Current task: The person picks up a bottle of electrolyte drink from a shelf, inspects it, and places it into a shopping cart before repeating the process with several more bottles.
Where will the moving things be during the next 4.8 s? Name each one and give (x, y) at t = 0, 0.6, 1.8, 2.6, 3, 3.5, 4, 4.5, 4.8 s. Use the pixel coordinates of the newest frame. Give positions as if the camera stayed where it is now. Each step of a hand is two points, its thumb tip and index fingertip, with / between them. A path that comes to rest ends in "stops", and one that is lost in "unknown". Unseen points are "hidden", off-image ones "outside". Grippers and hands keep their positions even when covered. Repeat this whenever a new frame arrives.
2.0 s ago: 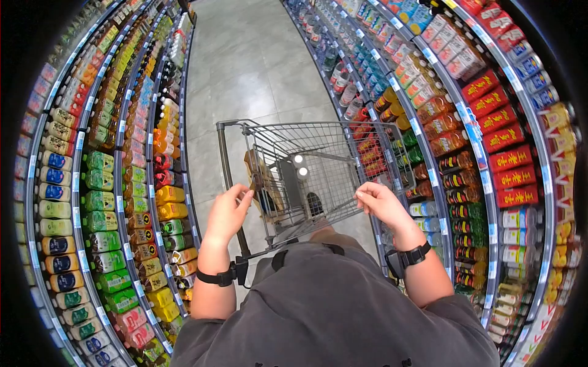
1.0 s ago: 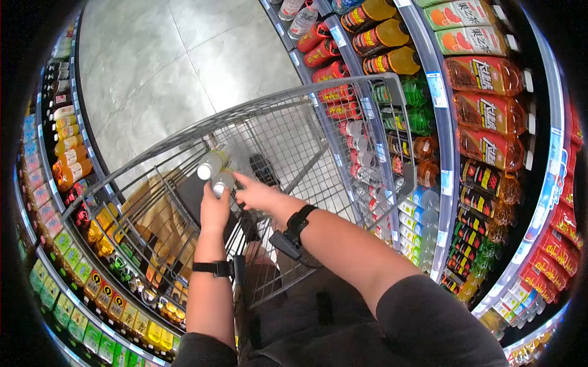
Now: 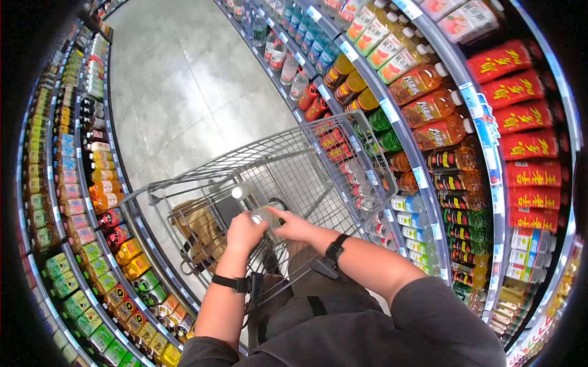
clear electrolyte drink bottle with green label and white cap: (263, 218) (271, 304) outside (477, 341) (488, 333) (507, 313) (516, 295) (518, 288) (517, 288)
left hand: (263, 221)/(252, 217) (266, 310)/(250, 297) outside/(429, 366) (464, 354)/(472, 339) (473, 347)/(484, 331) (491, 321)/(503, 306) (504, 296)/(510, 289) (505, 292)/(516, 279) (505, 291)/(516, 279)
right hand: (273, 232)/(266, 206) (283, 314)/(279, 278) outside (466, 347)/(461, 338) (475, 341)/(473, 333) (495, 325)/(503, 314) (509, 304)/(519, 296) (509, 295)/(518, 288) (510, 296)/(517, 287)

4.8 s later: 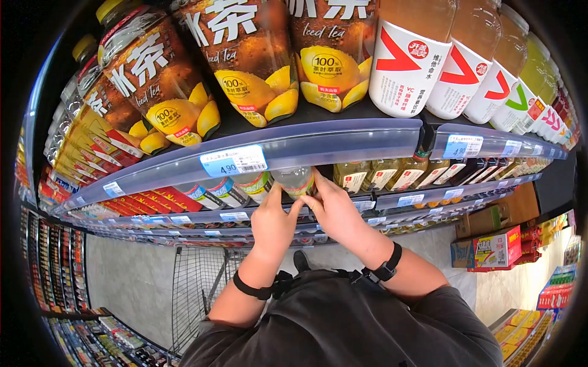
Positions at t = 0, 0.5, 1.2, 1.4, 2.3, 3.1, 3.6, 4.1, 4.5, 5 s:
left hand: (302, 201)/(282, 181) (307, 198)/(283, 177) (287, 210)/(273, 190) (285, 210)/(273, 191) (242, 234)/(241, 234) (227, 316)/(226, 312) outside outside outside outside
right hand: (305, 198)/(312, 167) (315, 215)/(323, 176) (307, 221)/(309, 173) (307, 222)/(308, 173) (348, 239)/(335, 218) (374, 282)/(365, 276) (275, 331)/(270, 327) outside outside (189, 363)/(189, 360)

